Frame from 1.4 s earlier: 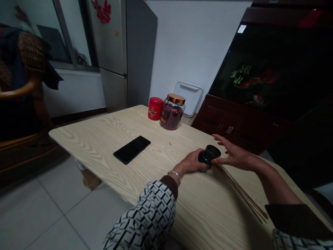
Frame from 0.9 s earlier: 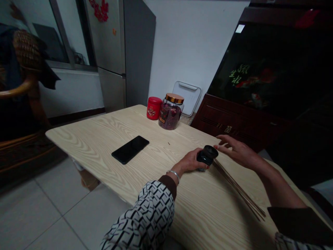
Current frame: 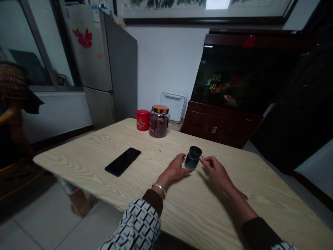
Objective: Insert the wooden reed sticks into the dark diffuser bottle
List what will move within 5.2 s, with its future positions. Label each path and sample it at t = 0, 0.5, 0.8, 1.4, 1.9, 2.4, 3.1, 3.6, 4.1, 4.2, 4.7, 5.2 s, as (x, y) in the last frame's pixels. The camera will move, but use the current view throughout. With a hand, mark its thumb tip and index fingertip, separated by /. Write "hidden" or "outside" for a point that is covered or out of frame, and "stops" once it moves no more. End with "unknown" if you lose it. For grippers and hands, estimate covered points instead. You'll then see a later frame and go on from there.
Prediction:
dark glass diffuser bottle: (191, 162) (203, 168) (203, 168) (191, 160) stops
round dark bottle cap: (195, 151) (195, 151) (195, 151) (194, 149) (194, 151) (194, 150) (195, 149) (202, 177) (196, 186) stops
wooden reed stick: hidden hidden hidden hidden hidden hidden hidden hidden hidden hidden (220, 146) (217, 131)
left hand: (193, 171)/(187, 157) (187, 90)/(195, 124) (181, 112)/(187, 139) (196, 165)/(192, 154) stops
right hand: (202, 159)/(203, 162) (305, 97)/(267, 134) (264, 122)/(245, 150) (187, 150)/(196, 149) (190, 153)/(193, 144) (192, 152)/(195, 145) (193, 154)/(191, 146) (198, 178)/(205, 173) (218, 170)/(218, 172) (217, 171)/(218, 172) (220, 153)/(220, 155) (214, 133)/(214, 136)

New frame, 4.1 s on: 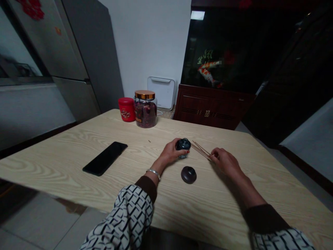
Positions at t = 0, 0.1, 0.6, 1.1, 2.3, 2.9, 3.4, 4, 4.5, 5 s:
wooden reed stick: hidden hidden (213, 131) (210, 113) (195, 120) stops
wooden reed stick: hidden hidden hidden hidden hidden (220, 112) (195, 124) stops
wooden reed stick: hidden hidden hidden hidden hidden hidden hidden hidden (212, 128) (222, 114)
right hand: (211, 156)/(212, 157) (211, 157)/(212, 158) (214, 138)/(213, 140) (205, 116)/(206, 119) (211, 153)/(212, 156) (217, 114)/(219, 116) (193, 128)/(194, 130) (208, 156)/(207, 156) (212, 132)/(214, 135) (220, 114)/(221, 115)

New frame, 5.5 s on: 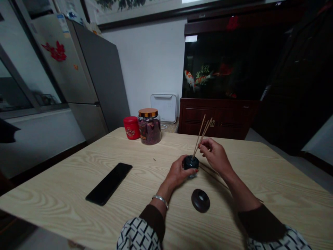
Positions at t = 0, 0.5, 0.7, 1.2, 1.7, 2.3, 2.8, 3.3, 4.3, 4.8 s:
wooden reed stick: hidden hidden hidden hidden (234, 131) (211, 134) (206, 135) hidden hidden hidden
wooden reed stick: hidden hidden hidden hidden hidden hidden hidden hidden (222, 130) (202, 136)
right hand: (198, 144)/(199, 146) (217, 172)/(217, 171) (217, 172)/(216, 172) (216, 169)/(216, 171) (235, 130)/(237, 130) (207, 139)/(209, 140) (208, 157)/(210, 159) (217, 174)/(217, 173) (216, 135)/(218, 132) (196, 148)/(197, 150)

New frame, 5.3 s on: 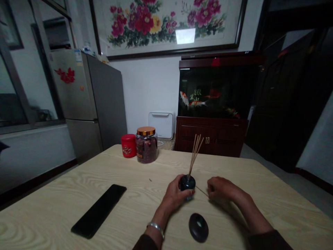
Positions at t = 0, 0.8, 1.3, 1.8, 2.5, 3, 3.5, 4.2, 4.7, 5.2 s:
dark glass diffuser bottle: (187, 185) (187, 186) (187, 186) (187, 186) (188, 184) (190, 175) (192, 183) (192, 183) (190, 177) (188, 186)
wooden reed stick: (219, 200) (221, 208) (217, 151) (199, 157) hidden hidden hidden hidden hidden hidden
left hand: (193, 193)/(189, 179) (194, 192)/(189, 178) (194, 193)/(189, 178) (194, 193)/(189, 178) (188, 197)/(181, 175) (180, 186)/(181, 179) (181, 166)/(176, 133) (181, 172)/(175, 138) (185, 183)/(181, 173) (195, 196)/(188, 176)
right hand: (214, 198)/(212, 195) (218, 204)/(216, 202) (216, 153)/(217, 154) (198, 162)/(199, 163) (186, 190)/(189, 180) (191, 179)/(193, 167) (235, 149)/(232, 115) (248, 171)/(236, 135) (190, 171)/(193, 164) (186, 175)/(185, 172)

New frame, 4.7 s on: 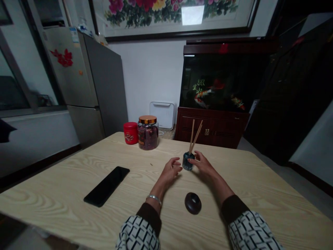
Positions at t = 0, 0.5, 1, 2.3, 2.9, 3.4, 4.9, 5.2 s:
dark glass diffuser bottle: (188, 162) (186, 169) stops
round dark bottle cap: (193, 203) (193, 203) (193, 203) (191, 156) (189, 160) stops
bunch of wooden reed sticks: (195, 137) (193, 142) (209, 139) (221, 185) stops
left hand: (183, 167)/(180, 158) (192, 178)/(187, 161) (192, 179)/(188, 164) (192, 179)/(188, 165) (191, 179)/(188, 165) (192, 179)/(188, 164) (191, 179)/(189, 165) (189, 180)/(184, 159)
right hand: (189, 157)/(192, 151) (185, 160)/(184, 158) (211, 149)/(213, 154) (188, 156)/(193, 152) (184, 165)/(188, 157) (194, 156)/(200, 150) (186, 167)/(187, 155) (193, 163)/(193, 157)

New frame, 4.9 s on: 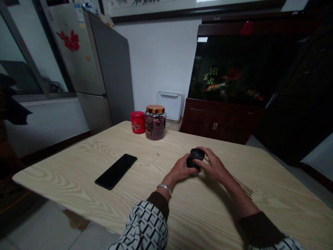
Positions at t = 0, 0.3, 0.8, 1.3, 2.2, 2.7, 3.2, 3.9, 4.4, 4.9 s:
dark glass diffuser bottle: (194, 165) (194, 162) (206, 173) (206, 173) (194, 163) stops
round dark bottle cap: (197, 153) (197, 154) (197, 154) (197, 154) (197, 152) (197, 153) (197, 153) (197, 152) (213, 164) (204, 187)
left hand: (200, 172)/(197, 158) (198, 173)/(193, 151) (189, 98)/(185, 127) (188, 120)/(187, 146) (199, 172)/(197, 159) stops
right hand: (196, 160)/(197, 148) (203, 156)/(202, 151) (274, 106)/(251, 138) (261, 119)/(244, 149) (191, 155)/(197, 152) (193, 159)/(194, 151) (197, 164)/(187, 146) (194, 158)/(193, 151) (208, 166)/(212, 157) (212, 177)/(214, 172)

